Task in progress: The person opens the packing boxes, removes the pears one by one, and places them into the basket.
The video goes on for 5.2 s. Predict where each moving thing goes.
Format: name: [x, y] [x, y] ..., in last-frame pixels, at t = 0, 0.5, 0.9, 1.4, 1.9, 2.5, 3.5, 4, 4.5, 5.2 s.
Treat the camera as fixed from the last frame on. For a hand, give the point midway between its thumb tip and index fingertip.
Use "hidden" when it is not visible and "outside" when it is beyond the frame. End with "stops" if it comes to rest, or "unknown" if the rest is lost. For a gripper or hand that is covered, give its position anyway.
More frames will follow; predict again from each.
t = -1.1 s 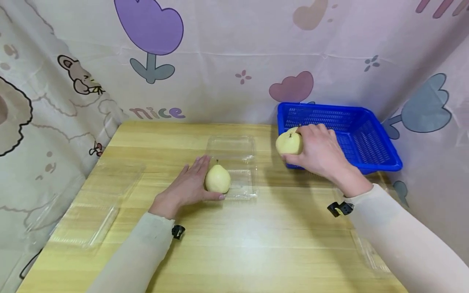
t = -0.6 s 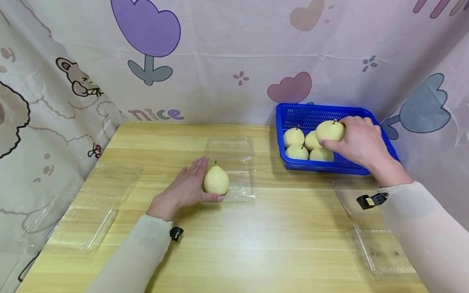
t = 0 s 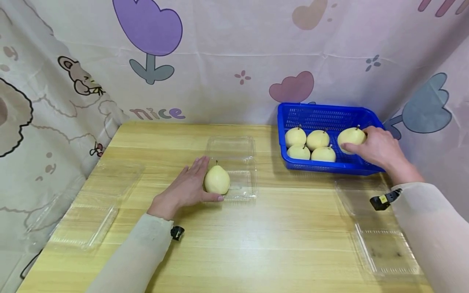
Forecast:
pale yellow pear: [352, 140] [347, 151] [345, 152] [346, 153] [348, 155] stops
right hand: [351, 139] [347, 149] [346, 151] [346, 153] [349, 156] [349, 151] [245, 151] [221, 169] [216, 174] [215, 179]

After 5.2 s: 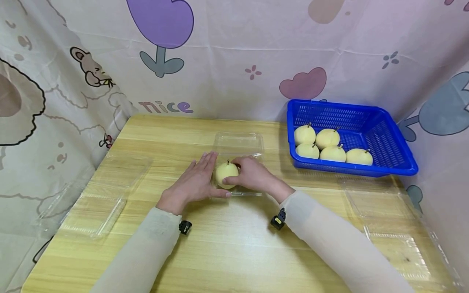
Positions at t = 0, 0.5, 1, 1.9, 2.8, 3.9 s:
pale yellow pear: [227, 175] [230, 171] [230, 172] [254, 155] [323, 125] [357, 131]
right hand: [221, 175] [226, 172] [227, 175] [252, 158] [321, 126] [359, 127]

